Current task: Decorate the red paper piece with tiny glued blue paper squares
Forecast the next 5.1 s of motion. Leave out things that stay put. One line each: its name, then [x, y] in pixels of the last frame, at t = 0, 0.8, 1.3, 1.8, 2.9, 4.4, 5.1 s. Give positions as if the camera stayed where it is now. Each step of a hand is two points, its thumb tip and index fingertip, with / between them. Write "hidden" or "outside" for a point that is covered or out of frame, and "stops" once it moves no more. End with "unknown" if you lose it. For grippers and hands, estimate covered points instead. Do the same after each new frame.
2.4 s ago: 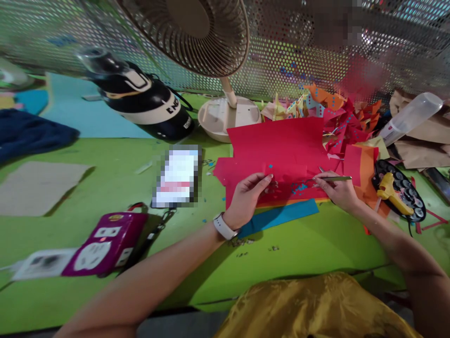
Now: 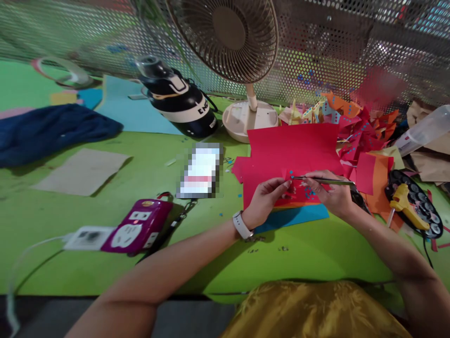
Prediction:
metal tweezers: [323, 180] [323, 179] [324, 180] [327, 170] stops
right hand: [307, 179]/[302, 180] [307, 179]/[303, 180] [308, 179]/[304, 179] [314, 168]/[315, 169] stops

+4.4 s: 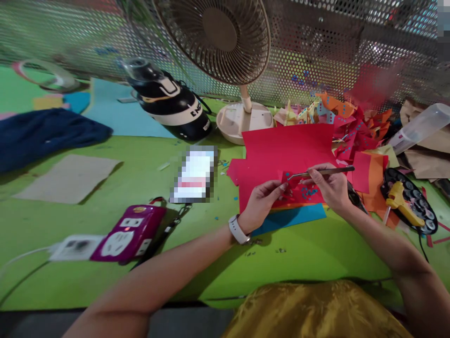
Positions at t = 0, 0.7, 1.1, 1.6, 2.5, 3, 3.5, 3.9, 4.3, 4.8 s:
small red paper piece with blue squares: [287, 178] [287, 178] [288, 179] [289, 182] [285, 185] [285, 185] [285, 187] [288, 183] [289, 182] [288, 179]
metal tweezers: [324, 172] [323, 172] [321, 167] [314, 180] [311, 185] [307, 187] [310, 186] [314, 182] [314, 181] [333, 168]
left hand: [287, 187]/[286, 188] [287, 187]/[286, 187] [288, 188]/[288, 188] [289, 189]/[285, 189] [290, 190]/[285, 182] [287, 188]/[279, 169] [275, 177]/[278, 170] [287, 187]/[284, 187] stops
right hand: [310, 171]/[310, 172] [308, 171]/[309, 172] [311, 170]/[306, 160] [300, 181]/[297, 171] [297, 184]/[293, 175] [295, 188]/[290, 178] [296, 186]/[292, 177] [300, 183]/[296, 173] [300, 183]/[297, 172] [317, 167]/[316, 155]

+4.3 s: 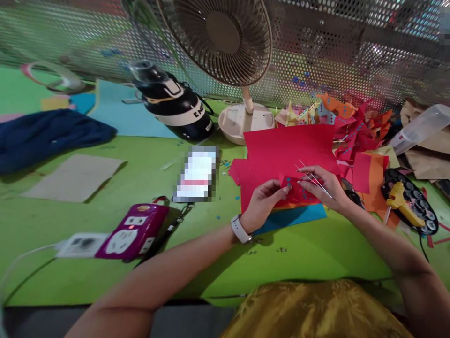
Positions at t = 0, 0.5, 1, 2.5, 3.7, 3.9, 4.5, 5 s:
small red paper piece with blue squares: [290, 182] [289, 179] [290, 181] [288, 178] [283, 175] stops
metal tweezers: [315, 181] [334, 168] [341, 179] [321, 169] [325, 183] stops
left hand: [290, 188]/[286, 190] [289, 187]/[287, 187] [290, 187]/[288, 187] [288, 187]/[287, 186] [284, 183]/[280, 181] stops
right hand: [301, 183]/[298, 172] [318, 167]/[317, 156] [337, 178]/[328, 172] [326, 173]/[313, 172] [344, 198]/[339, 190] [356, 197]/[350, 192] [351, 206]/[353, 206] [327, 210]/[329, 203]

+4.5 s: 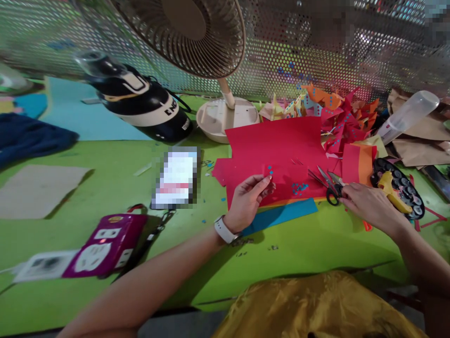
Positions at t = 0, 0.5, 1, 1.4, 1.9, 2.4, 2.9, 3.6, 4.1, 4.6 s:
metal tweezers: [316, 177] [316, 177] [316, 177] [316, 177] [316, 177] [316, 177] [316, 176] [319, 163] [341, 155] [336, 170]
right hand: [342, 198]/[344, 198] [318, 204]/[321, 197] [327, 195]/[328, 194] [335, 193]/[337, 194] [342, 187]/[345, 192] [331, 187]/[331, 188] [320, 182]/[323, 180] [331, 163]/[327, 157] [350, 153]/[349, 153] [323, 173]/[323, 176]

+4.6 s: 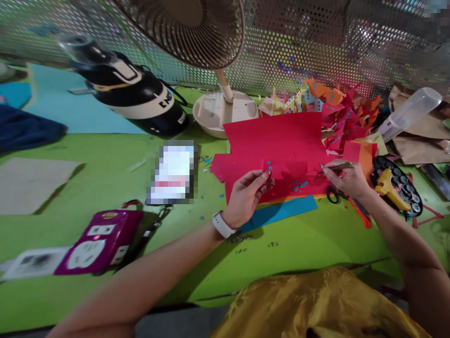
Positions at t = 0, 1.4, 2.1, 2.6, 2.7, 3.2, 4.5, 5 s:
metal tweezers: [336, 167] [335, 176] [332, 178] [329, 182] stops
right hand: [323, 169]/[323, 173] [315, 178]/[315, 175] [313, 181]/[315, 181] stops

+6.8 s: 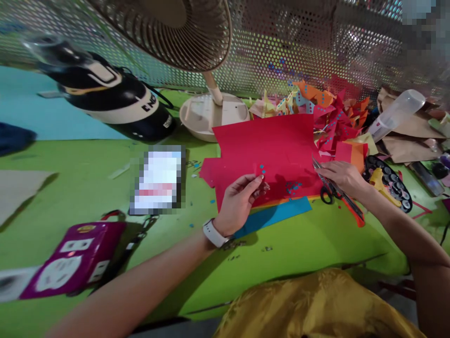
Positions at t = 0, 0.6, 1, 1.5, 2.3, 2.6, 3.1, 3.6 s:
metal tweezers: [323, 174] [308, 169] stops
black-handled scissors: [326, 187] [326, 187] [326, 187] [325, 184] [326, 184] [326, 183] [329, 183] [335, 180]
right hand: [326, 174]/[315, 171] [337, 172]/[331, 167] [341, 192]/[341, 192] [327, 194]/[335, 192] [326, 193]/[335, 190] [326, 193]/[335, 192] [330, 191]/[339, 194] [338, 186]/[346, 188]

